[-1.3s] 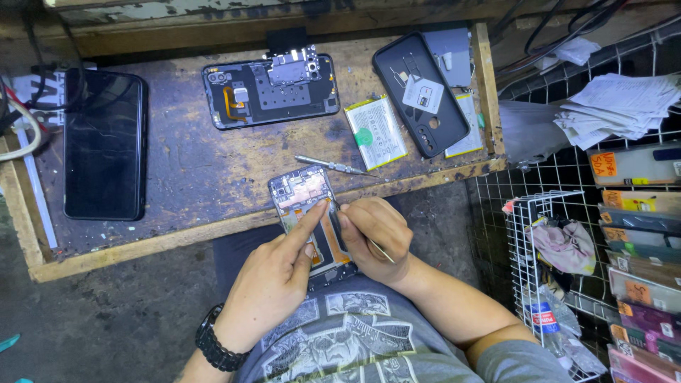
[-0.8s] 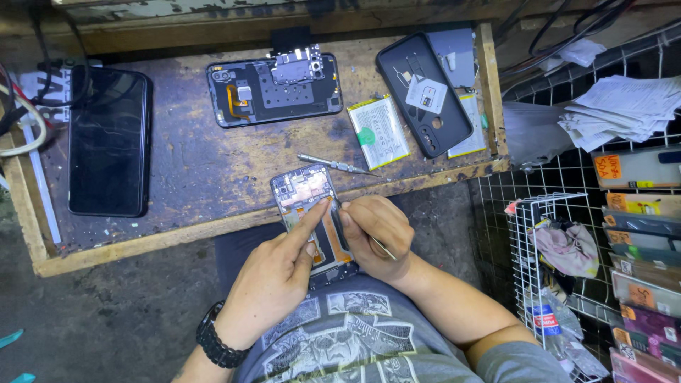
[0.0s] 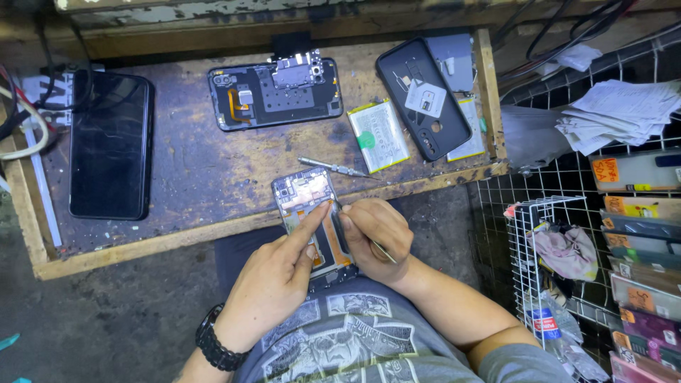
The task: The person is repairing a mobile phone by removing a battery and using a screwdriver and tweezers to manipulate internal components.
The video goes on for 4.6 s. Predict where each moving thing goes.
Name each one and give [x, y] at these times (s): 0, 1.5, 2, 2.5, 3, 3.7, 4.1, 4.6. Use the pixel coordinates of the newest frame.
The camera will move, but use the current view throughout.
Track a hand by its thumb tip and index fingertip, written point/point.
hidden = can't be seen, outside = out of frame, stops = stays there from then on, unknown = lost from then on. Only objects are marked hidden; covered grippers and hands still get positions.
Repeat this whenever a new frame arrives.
curved metal tweezers: [368, 236] [369, 236] [377, 237] [381, 224] [383, 203] [370, 227] [380, 196] [382, 185]
right hand: [342, 214]/[347, 211] [345, 218]/[352, 214] [351, 217]/[358, 211] [352, 210]/[358, 197] [355, 196]/[358, 178] [345, 208]/[346, 194] [353, 197]/[352, 184] [358, 192]/[352, 179]

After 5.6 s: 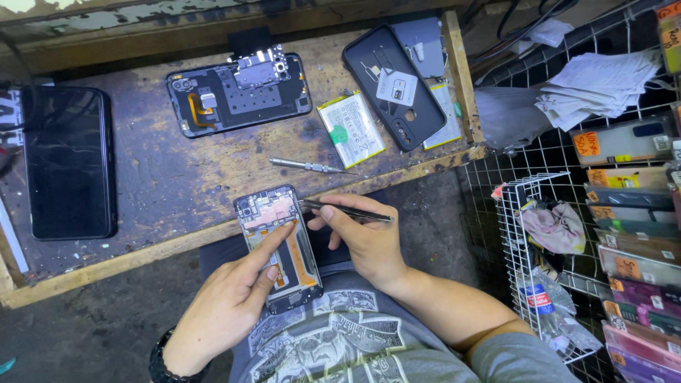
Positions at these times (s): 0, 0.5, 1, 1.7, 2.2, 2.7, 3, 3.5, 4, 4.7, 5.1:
curved metal tweezers: [347, 211] [349, 215] [346, 233] [351, 216] [350, 216] [360, 221] [353, 235] [355, 251] [340, 270] [336, 275] [340, 269]
left hand: [277, 269]/[291, 216] [280, 268]/[290, 219] [281, 269]/[292, 217] [278, 272]/[292, 220] [280, 272]/[293, 223] [279, 279]/[290, 230] stops
right hand: [328, 211]/[321, 198] [332, 213]/[325, 200] [321, 224]/[319, 207] [336, 214]/[327, 201] [337, 214]/[326, 206] [339, 220]/[334, 201] [329, 229]/[327, 214] [328, 240]/[332, 225] [314, 252]/[322, 243] [308, 250]/[312, 243] [314, 249]/[319, 243]

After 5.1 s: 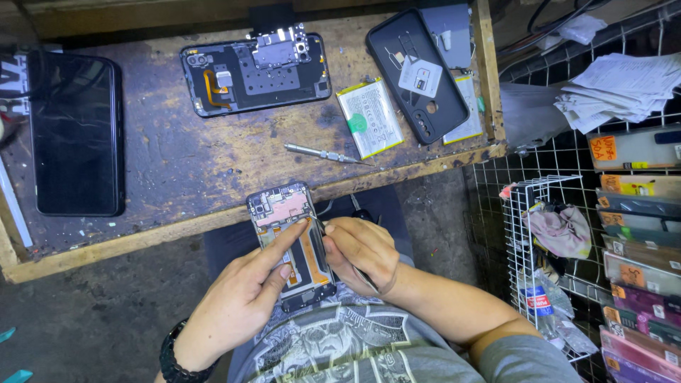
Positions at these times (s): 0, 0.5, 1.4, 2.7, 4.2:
curved metal tweezers: [350, 261] [354, 266] [354, 245] [351, 234] [344, 236]
left hand: [289, 270]/[302, 219] [290, 266]/[305, 211] [286, 272]/[303, 214] [288, 266]/[303, 209] [273, 235]/[234, 187]
right hand: [325, 238]/[330, 233] [328, 242]/[334, 236] [326, 227]/[330, 217] [325, 223]/[333, 209] [315, 224]/[323, 211]

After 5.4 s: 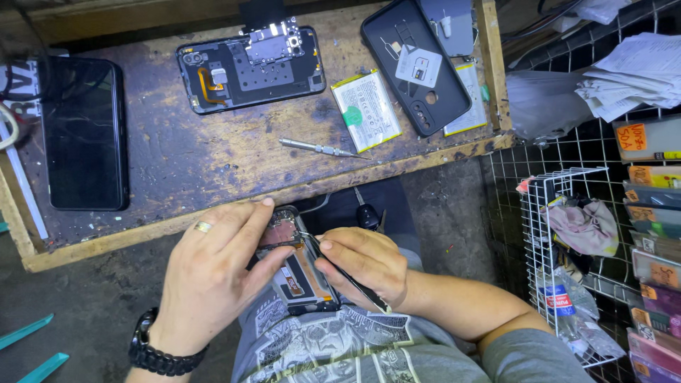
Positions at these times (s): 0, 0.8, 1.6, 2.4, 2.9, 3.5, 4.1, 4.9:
curved metal tweezers: [348, 276] [355, 263] [343, 276] [357, 236] [358, 242] [360, 246] [361, 248] [368, 263]
left hand: [285, 252]/[267, 202] [284, 255]/[266, 207] [282, 257]/[263, 208] [284, 257]/[263, 210] [288, 256]/[269, 212] [292, 249]/[280, 226] [290, 258]/[286, 227] [288, 257]/[288, 231]
right hand: [318, 262]/[325, 244] [328, 248]/[331, 230] [318, 255]/[318, 239] [327, 232]/[325, 219] [329, 237]/[326, 222] [332, 238]/[332, 224] [330, 239]/[332, 224] [338, 248]/[341, 233]

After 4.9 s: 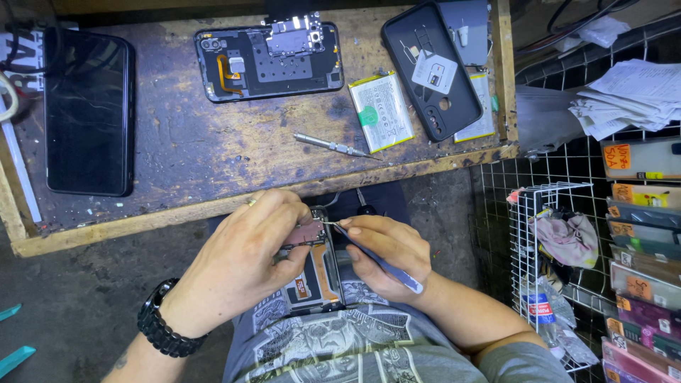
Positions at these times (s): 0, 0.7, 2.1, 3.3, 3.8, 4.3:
curved metal tweezers: [379, 261] [375, 244] [376, 200] [368, 171] [367, 169] [382, 179]
phone motherboard with copper shield: [300, 232] [301, 230] [305, 231] [311, 235] stops
left hand: [299, 251]/[303, 224] [299, 250]/[302, 226] [304, 254]/[308, 226] [312, 250]/[316, 225] stops
right hand: [349, 245]/[354, 229] [343, 228]/[345, 212] [347, 215]/[336, 200] [354, 192]/[341, 188] [353, 190]/[341, 186] [360, 204]/[347, 197]

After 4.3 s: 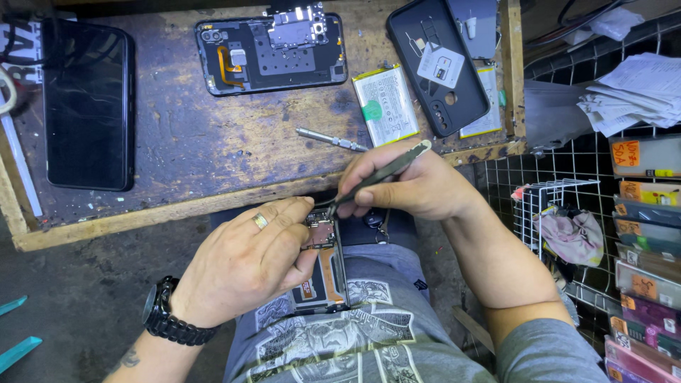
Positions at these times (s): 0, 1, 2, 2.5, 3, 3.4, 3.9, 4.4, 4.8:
opened phone chassis: [317, 260] [302, 256] stops
curved metal tweezers: [382, 173] [387, 187] [385, 189] [386, 193] [387, 192] [390, 191] [386, 206] [363, 225] [393, 204]
phone motherboard with copper shield: [313, 232] [296, 221] stops
left hand: [314, 242]/[300, 227] [310, 237]/[274, 200] [305, 235]/[257, 194] [306, 235]/[261, 194] [307, 235]/[264, 193] [305, 236]/[267, 193] stops
right hand: [360, 199]/[346, 191] [367, 194]/[357, 180] [362, 195]/[352, 183] [360, 199]/[353, 185] [361, 197]/[354, 185] [364, 195]/[358, 182] [354, 209]/[349, 193] [328, 226]/[325, 207] [365, 203]/[358, 185]

